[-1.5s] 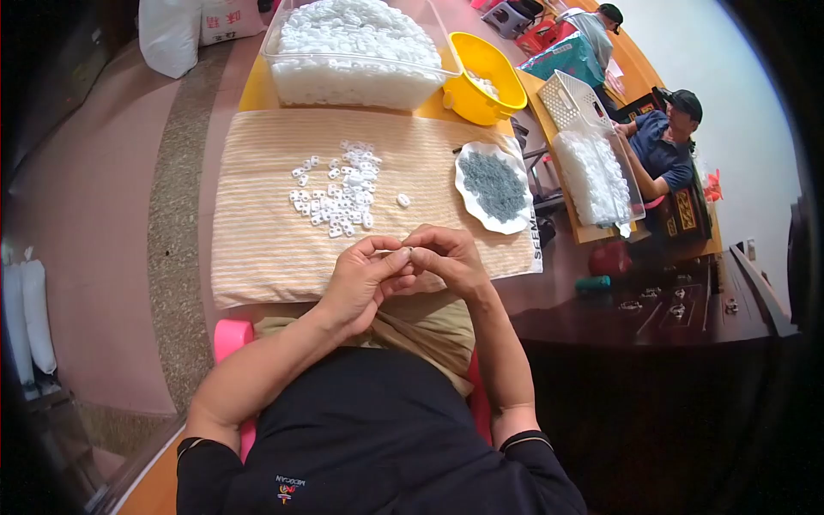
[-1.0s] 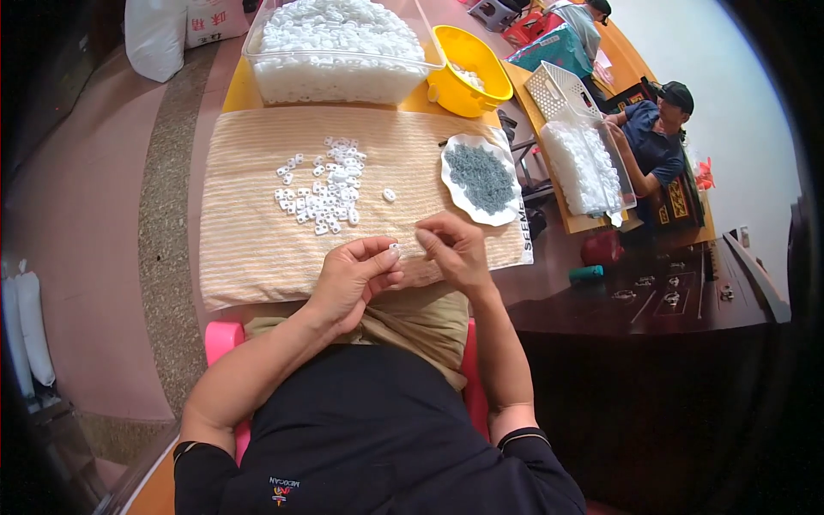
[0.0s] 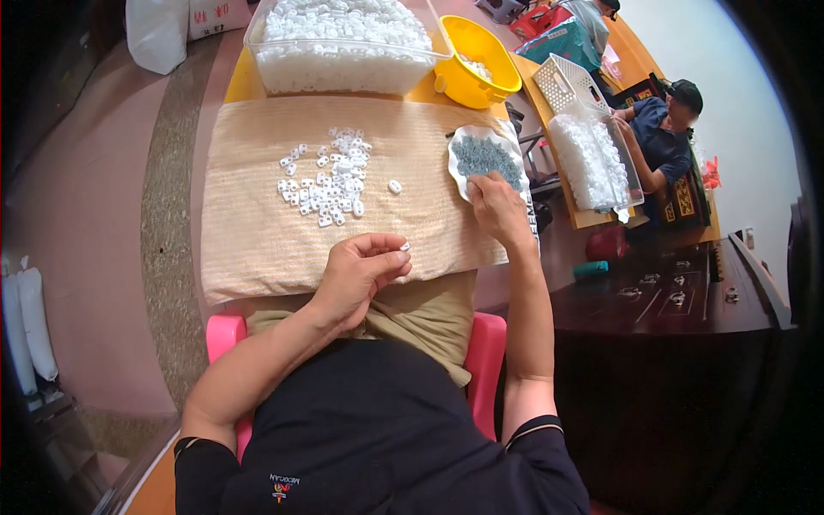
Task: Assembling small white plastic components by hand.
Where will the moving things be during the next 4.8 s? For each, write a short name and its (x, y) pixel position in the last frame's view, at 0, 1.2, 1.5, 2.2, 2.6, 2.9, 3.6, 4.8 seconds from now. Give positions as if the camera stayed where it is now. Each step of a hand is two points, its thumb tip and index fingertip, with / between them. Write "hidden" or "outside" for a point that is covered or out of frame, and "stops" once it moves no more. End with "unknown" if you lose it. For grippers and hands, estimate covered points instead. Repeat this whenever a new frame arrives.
right hand: (475, 187)/(474, 183) (473, 180)/(470, 175) (475, 184)/(472, 181) (466, 198)/(471, 195) (464, 198)/(469, 195) (466, 198)/(470, 199) (469, 206)/(468, 201) (410, 249)/(406, 254)

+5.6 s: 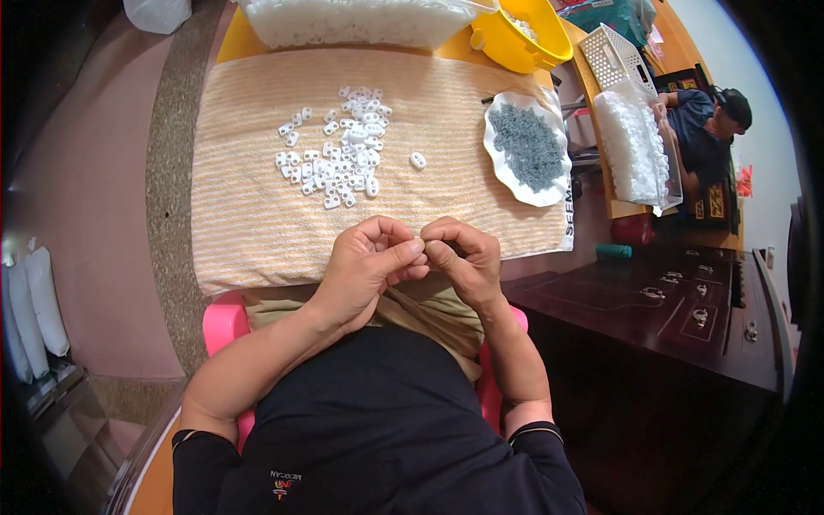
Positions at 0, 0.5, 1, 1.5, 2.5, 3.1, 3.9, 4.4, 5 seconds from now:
right hand: (430, 244)/(424, 238) (433, 237)/(428, 234) (431, 243)/(427, 238) (433, 239)/(427, 235) (432, 242)/(427, 239) (428, 243)/(423, 246) (433, 237)/(424, 235) (431, 166)/(431, 157) (441, 180)/(435, 170)

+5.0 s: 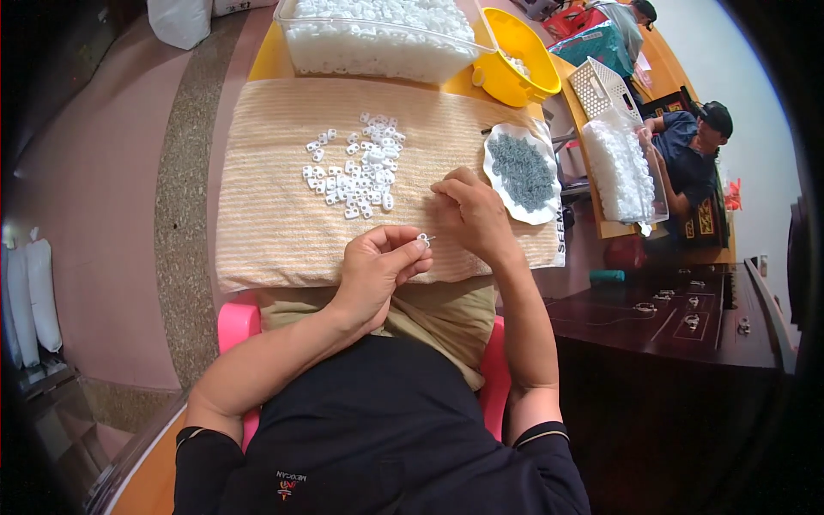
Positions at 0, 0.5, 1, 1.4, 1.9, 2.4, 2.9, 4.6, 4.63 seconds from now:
white oval plastic housing: hidden hidden (447, 206) (443, 235) (440, 236) (433, 241) (434, 243) (439, 251) (439, 251)
left hand: (420, 243)/(420, 235) (418, 242)/(420, 234) (418, 243)/(417, 235) (416, 244)/(416, 235) (417, 245)/(419, 237) (420, 248)/(421, 240) (423, 248)/(423, 241) (427, 256)/(428, 251) (427, 256)/(428, 251)
right hand: (447, 199)/(441, 190) (447, 197)/(442, 190) (452, 213)/(448, 195) (444, 244)/(437, 224) (441, 247)/(435, 227) (438, 251)/(429, 231) (438, 253)/(430, 233) (442, 265)/(432, 243) (442, 265)/(432, 243)

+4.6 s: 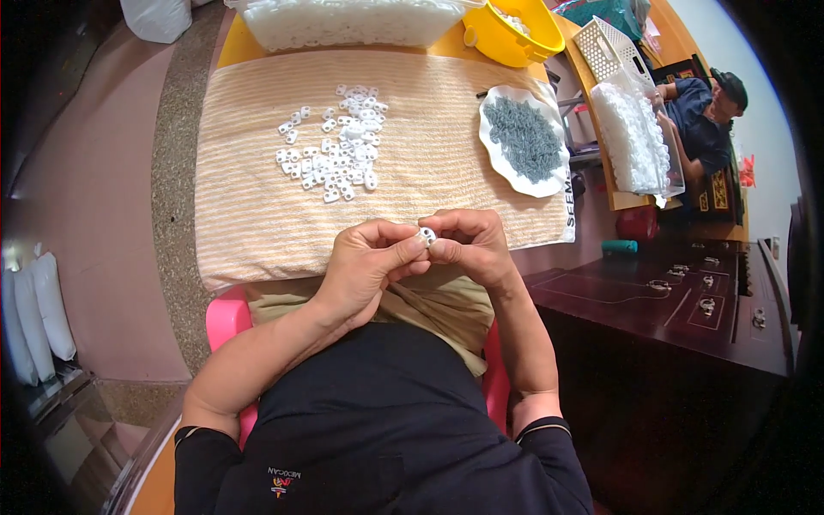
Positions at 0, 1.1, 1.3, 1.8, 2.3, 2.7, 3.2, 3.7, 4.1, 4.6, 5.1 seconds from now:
white oval plastic housing: (427, 236) (432, 234) (453, 225) (466, 199) (458, 195) (451, 195) (453, 195) (485, 178) hidden hidden hidden
right hand: (434, 248)/(422, 224) (435, 248)/(425, 236) (454, 233)/(448, 225) (469, 205)/(465, 196) (459, 201)/(456, 194) (452, 204)/(450, 196) (454, 201)/(450, 193) (484, 181)/(483, 164) (578, 84)/(578, 73) (537, 31)/(536, 22) (402, 119)/(395, 109)

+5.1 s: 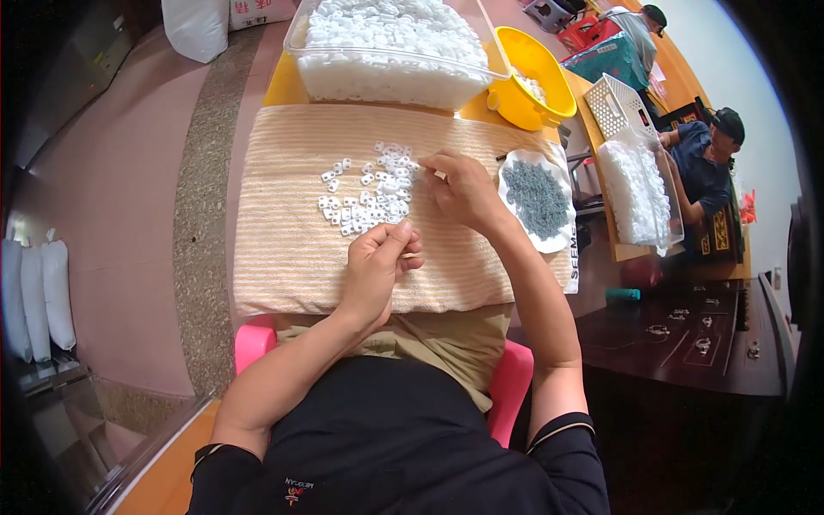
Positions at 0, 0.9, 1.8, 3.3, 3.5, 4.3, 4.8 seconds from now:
small white plastic insert: hidden hidden (430, 231) (439, 257) stops
left hand: (404, 224)/(415, 238) (405, 223)/(415, 237) (423, 237)/(424, 230) (440, 263)/(441, 251) stops
right hand: (430, 177)/(425, 167) (422, 177)/(422, 169) (439, 236)/(433, 230) (518, 206)/(520, 206) (520, 212)/(520, 211) (517, 224)/(519, 221) (511, 231)/(514, 227)

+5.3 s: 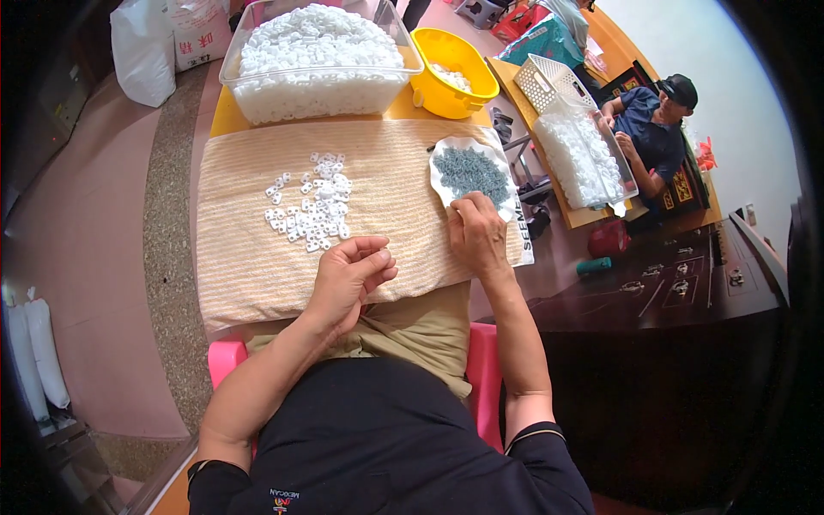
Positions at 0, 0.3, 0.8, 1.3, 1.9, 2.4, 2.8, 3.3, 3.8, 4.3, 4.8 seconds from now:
small white plastic insert: (385, 250) (385, 250) (406, 258) (399, 253) (397, 252) hidden hidden hidden hidden hidden hidden
tiny gray metal spring: hidden (456, 200) (406, 245) (401, 249) hidden hidden hidden hidden hidden hidden hidden
left hand: (385, 252)/(386, 244) (385, 254)/(387, 245) (397, 258)/(403, 251) (393, 252)/(398, 259) (395, 254)/(399, 262) (399, 252)/(400, 259) (401, 253)/(400, 260) (401, 260)/(397, 256) (404, 262)/(399, 255) (401, 257)/(398, 254) (402, 255)/(396, 254)
right hand: (455, 210)/(457, 207) (460, 205)/(463, 204) (411, 248)/(409, 250) (405, 255)/(401, 256) (402, 254)/(402, 257) (405, 257)/(404, 258) (409, 252)/(408, 252) (417, 244)/(410, 264) stops

